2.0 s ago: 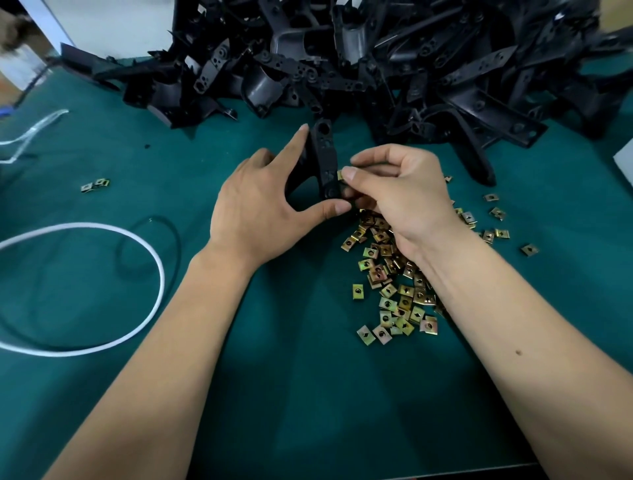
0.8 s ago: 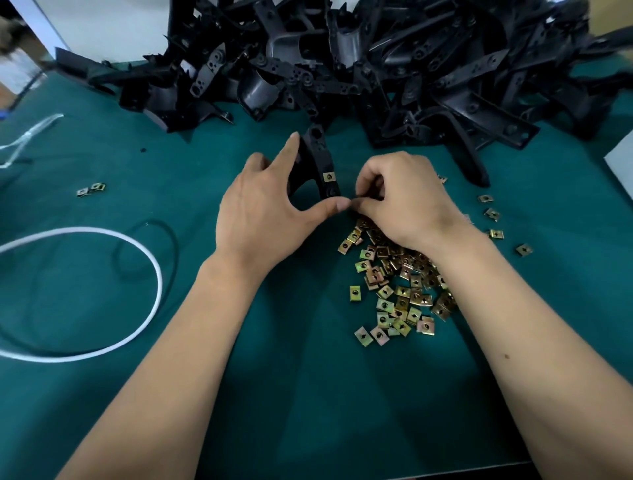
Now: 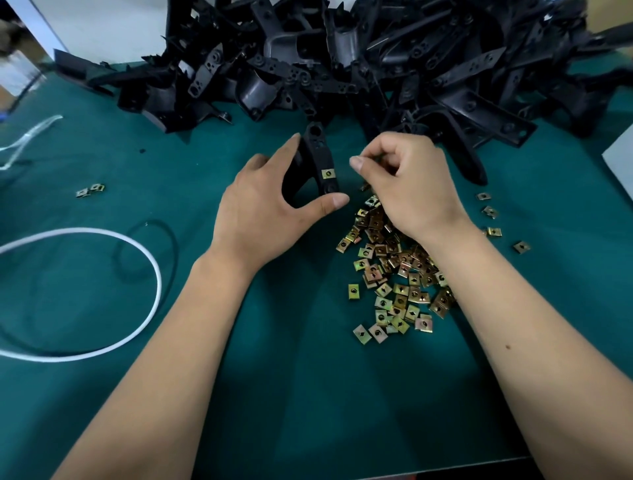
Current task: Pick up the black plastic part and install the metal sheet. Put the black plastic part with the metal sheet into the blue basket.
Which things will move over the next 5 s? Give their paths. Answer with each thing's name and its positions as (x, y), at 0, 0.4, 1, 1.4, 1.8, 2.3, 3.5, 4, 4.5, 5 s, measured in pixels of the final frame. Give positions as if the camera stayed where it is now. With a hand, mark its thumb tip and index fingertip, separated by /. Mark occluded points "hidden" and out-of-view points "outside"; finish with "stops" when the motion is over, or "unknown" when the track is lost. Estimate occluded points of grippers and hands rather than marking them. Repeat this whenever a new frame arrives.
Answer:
black plastic bracket: (313, 156) (296, 150) (318, 159) (329, 168) (334, 166) (339, 170) outside outside hidden hidden
small brass metal clip: (328, 173) (313, 163) (332, 179) (340, 187) (344, 186) (351, 188) hidden hidden hidden hidden
left hand: (344, 191)/(296, 131) (329, 178)/(283, 130) (345, 199)/(304, 129) (351, 209)/(317, 130) (355, 211)/(322, 124) (367, 212)/(327, 126) (588, 159)/outside outside outside outside
right hand: (356, 155)/(359, 166) (329, 251)/(326, 231) (354, 167)/(349, 153) (361, 157)/(355, 151) (358, 157)/(358, 149) (353, 159)/(356, 152) outside outside outside (564, 176)/(542, 170)

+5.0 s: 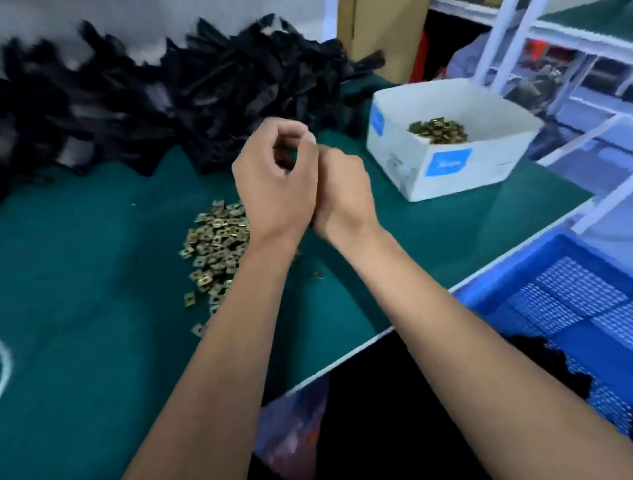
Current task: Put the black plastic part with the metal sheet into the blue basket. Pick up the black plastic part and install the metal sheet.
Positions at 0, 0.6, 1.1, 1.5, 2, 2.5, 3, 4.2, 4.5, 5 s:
black plastic bracket: hidden hidden (57, 144) (34, 202) outside (57, 190) (127, 196) (82, 198) stops
left hand: (302, 140)/(307, 139) (74, 199)/(85, 198) (63, 170)/(100, 179) (87, 181)/(84, 182) (64, 189)/(46, 199) (134, 216)/(99, 203) (159, 212)/(143, 185) (123, 192)/(127, 189) (128, 192)/(133, 190) (129, 190)/(130, 188)
right hand: (294, 171)/(286, 169) (105, 185)/(98, 167) (106, 134)/(83, 123) (141, 171)/(133, 174) (135, 190)/(138, 193) (154, 181)/(153, 189) (171, 170)/(174, 171) (161, 193)/(159, 187) (157, 191)/(153, 186) (155, 194)/(149, 189)

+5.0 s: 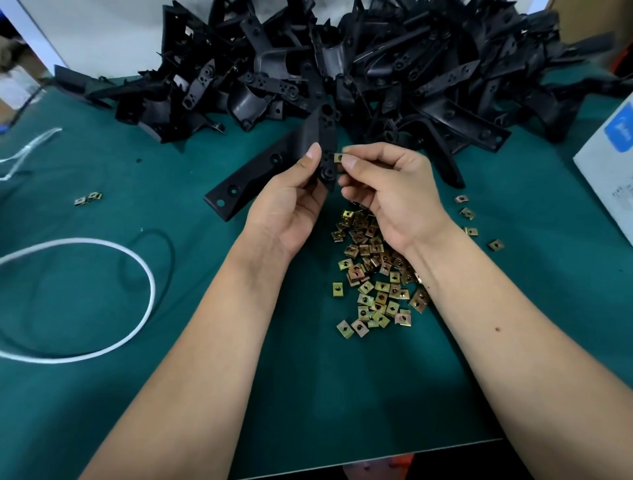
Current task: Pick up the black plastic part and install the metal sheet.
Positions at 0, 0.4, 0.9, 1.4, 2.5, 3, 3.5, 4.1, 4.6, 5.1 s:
black plastic bracket: (285, 154) (292, 153) (267, 144) (259, 146) (251, 149) (251, 150) (257, 151) (270, 148) (285, 149) (288, 148)
small brass metal clip: (339, 157) (338, 161) (314, 156) (305, 151) (296, 148) (295, 148) (302, 151) (313, 153) (329, 164) (328, 166)
small brass metal clip: hidden hidden hidden (337, 213) (342, 189) hidden hidden (343, 155) (356, 151) (368, 147)
left hand: (322, 155)/(329, 154) (330, 157)/(337, 160) (309, 154)/(307, 148) (297, 148)/(298, 143) (289, 146)/(292, 147) (289, 146)/(293, 149) (293, 149)/(298, 151) (309, 151)/(318, 153) (324, 157)/(332, 160) (325, 156)/(333, 161)
right hand: (346, 165)/(342, 159) (345, 164)/(349, 150) (337, 206)/(342, 202) (333, 209)/(335, 205) (347, 193)/(333, 188) (360, 191)/(340, 196) (352, 157)/(336, 161) (343, 165)/(346, 153) (363, 151)/(354, 139) (376, 139)/(368, 149)

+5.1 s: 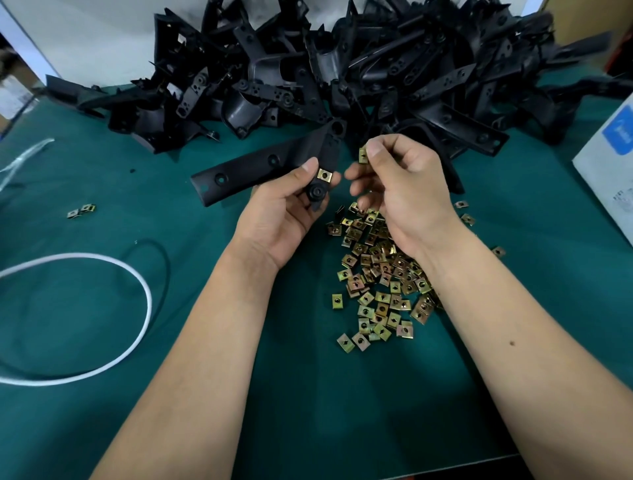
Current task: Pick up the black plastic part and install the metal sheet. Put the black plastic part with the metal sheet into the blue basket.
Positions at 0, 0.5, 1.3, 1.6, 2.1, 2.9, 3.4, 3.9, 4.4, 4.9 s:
black plastic bracket: (283, 158) (293, 161) (295, 162) (299, 165) (470, 114) outside hidden hidden hidden hidden
small brass metal clip: (324, 175) (333, 181) (339, 186) (341, 193) hidden hidden hidden hidden hidden hidden
small brass metal clip: (364, 155) (354, 151) (357, 154) (351, 159) hidden hidden hidden hidden hidden hidden
left hand: (320, 165)/(328, 171) (328, 170)/(333, 161) (334, 176)/(340, 172) (337, 184)/(341, 177) (522, 153)/(506, 141) outside outside (412, 157)/(411, 156) (197, 149)/(183, 135) (208, 124)/(177, 86)
right hand: (372, 146)/(364, 157) (361, 158)/(360, 153) (356, 163)/(367, 152) (351, 168)/(357, 156) (537, 119)/(547, 111) outside outside (431, 217)/(431, 211) (232, 148)/(243, 89) (233, 131)/(231, 68)

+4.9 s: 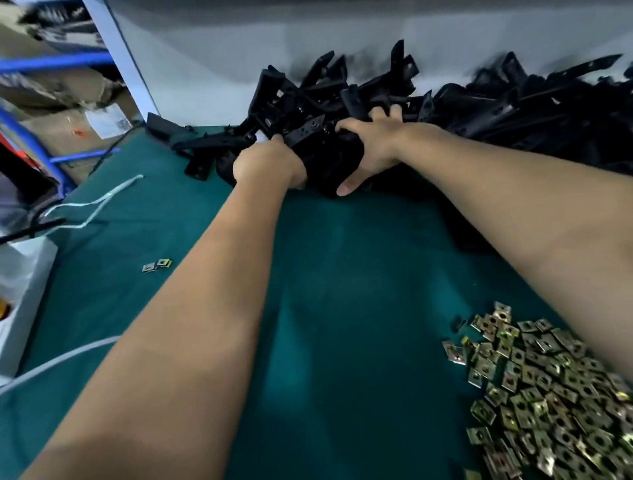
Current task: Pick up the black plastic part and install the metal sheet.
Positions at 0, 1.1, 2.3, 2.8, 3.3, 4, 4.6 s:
black plastic bracket: hidden hidden (415, 260) (403, 268) (412, 276) (420, 273) (403, 256)
black plastic bracket: hidden (477, 91) (531, 178) stops
small brass metal clip: outside outside outside hidden hidden hidden (488, 286)
left hand: (297, 184)/(272, 141) (378, 247)/(370, 232) (398, 286)/(416, 233) (425, 295)/(428, 270) (430, 275)/(436, 274) (423, 286)/(421, 274) (420, 276)/(418, 248)
right hand: (330, 200)/(330, 129) (512, 87)/(498, 124) outside/(464, 476) (439, 402)/(448, 387) (489, 288)/(490, 301) (483, 289)/(490, 318) (489, 293)/(477, 313)

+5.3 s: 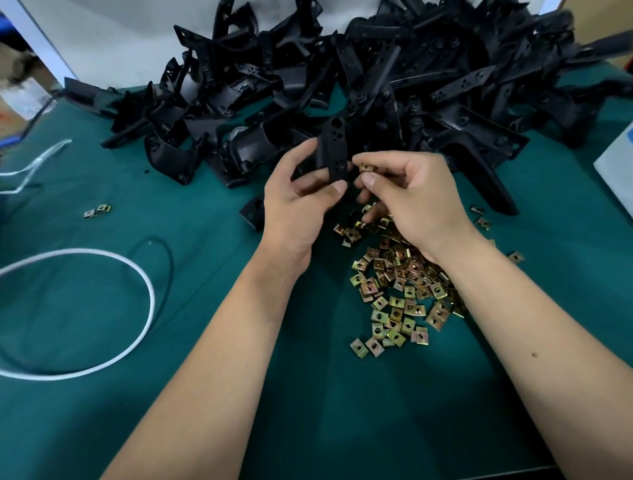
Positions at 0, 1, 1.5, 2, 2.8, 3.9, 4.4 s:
black plastic bracket: (315, 163) (340, 158) (337, 156) (279, 143) (324, 151) (333, 156) (338, 163)
small brass metal clip: (367, 169) (371, 165) (361, 175) (311, 163) (359, 180) (363, 187) (370, 197)
small brass metal clip: hidden hidden hidden hidden (380, 151) (381, 155) (378, 165)
left hand: (340, 189)/(320, 147) (355, 194)/(341, 155) (362, 202)/(348, 157) (317, 183)/(287, 133) (356, 204)/(348, 134) (358, 211)/(355, 145) (363, 217)/(367, 151)
right hand: (369, 177)/(354, 163) (379, 158)/(363, 176) (367, 164)/(366, 200) (353, 211)/(346, 209) (385, 159)/(380, 152) (385, 158)/(382, 149) (382, 165)/(396, 147)

